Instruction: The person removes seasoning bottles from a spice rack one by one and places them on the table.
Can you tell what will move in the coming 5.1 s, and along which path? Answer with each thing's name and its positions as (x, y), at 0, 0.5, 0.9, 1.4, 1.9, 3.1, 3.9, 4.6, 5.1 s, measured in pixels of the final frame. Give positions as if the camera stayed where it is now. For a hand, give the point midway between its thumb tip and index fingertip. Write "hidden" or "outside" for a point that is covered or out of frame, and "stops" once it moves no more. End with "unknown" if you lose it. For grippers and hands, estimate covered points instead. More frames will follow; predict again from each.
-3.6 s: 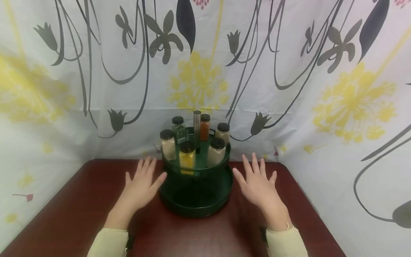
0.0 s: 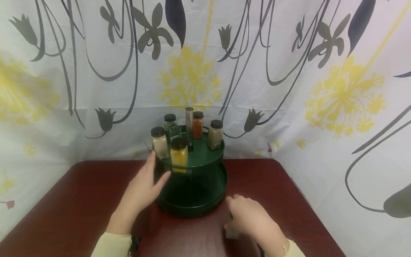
gray-beige seasoning bottle: (233, 225) (237, 227) (240, 229) stops
yellow seasoning bottle: (179, 156) (179, 156) (179, 156) (179, 156) (179, 156) (179, 156) (196, 158) (192, 159) (191, 153)
right hand: (233, 221) (236, 223) (244, 226) (242, 224) (238, 223) (235, 213) (191, 145) (189, 150) (190, 145)

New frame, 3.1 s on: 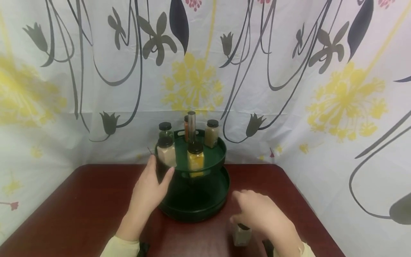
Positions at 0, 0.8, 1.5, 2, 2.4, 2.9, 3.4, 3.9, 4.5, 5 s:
yellow seasoning bottle: (196, 159) (197, 157) (194, 159) (192, 154) (199, 139) (207, 164) (214, 203) (219, 222) (220, 231) (220, 232)
right hand: (237, 216) (193, 148) (191, 152) (192, 148) (198, 136) (207, 159) (214, 200) (219, 219) (221, 228) (218, 225)

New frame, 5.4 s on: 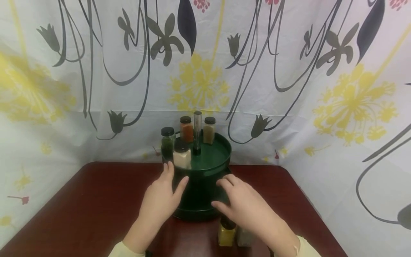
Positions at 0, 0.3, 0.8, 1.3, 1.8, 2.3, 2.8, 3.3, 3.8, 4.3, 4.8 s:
white seasoning bottle: (182, 156) (182, 156) (200, 158) (196, 157) (197, 156) (199, 156) (199, 155) (200, 154) (201, 154) (201, 153) (202, 146)
left hand: (183, 169) (192, 176) (200, 184) (175, 162) stops
right hand: (218, 196) (212, 182) (201, 152) (197, 152) (196, 152) (198, 151) (199, 149) (199, 148) (200, 148) (199, 145) (202, 139)

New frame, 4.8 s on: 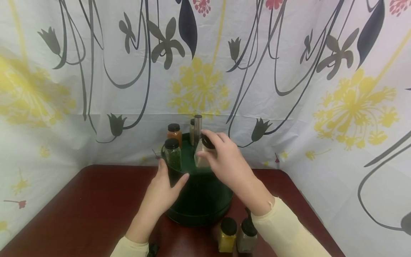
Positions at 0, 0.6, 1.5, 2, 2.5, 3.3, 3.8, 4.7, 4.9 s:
white seasoning bottle: (204, 151) (205, 164) (203, 216) (206, 234) (206, 239) stops
right hand: (203, 142) (204, 156) (199, 208) (201, 226) (203, 233) (204, 237) (203, 236) (199, 234) (199, 234)

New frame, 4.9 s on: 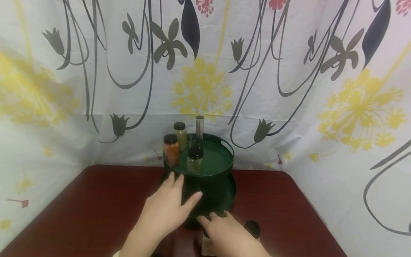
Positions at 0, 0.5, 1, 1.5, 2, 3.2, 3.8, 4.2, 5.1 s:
green herb seasoning bottle: (195, 161) (195, 161) (195, 161) (195, 161) (195, 161) (195, 161) (195, 161) (195, 161) (207, 159)
left hand: (195, 184) (185, 173) (185, 175) (186, 175) (186, 175) (195, 180) stops
right hand: (201, 235) (203, 237) (203, 237) (204, 239) (204, 240) (202, 237) (202, 239) (203, 235) (204, 149)

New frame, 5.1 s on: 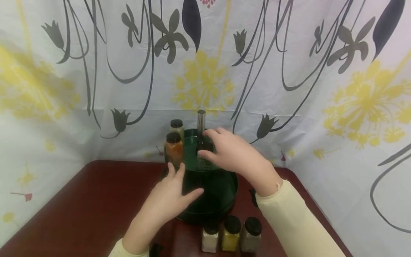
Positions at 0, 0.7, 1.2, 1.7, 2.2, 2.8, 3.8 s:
green herb seasoning bottle: (205, 155) (203, 154) (203, 154) (205, 151) (204, 151) (199, 175) (187, 211)
left hand: (196, 175) (196, 177) (197, 177) (196, 177) (196, 177) (190, 175) (186, 173)
right hand: (205, 144) (200, 149) (201, 147) (203, 139) (203, 139) (197, 162) (184, 198)

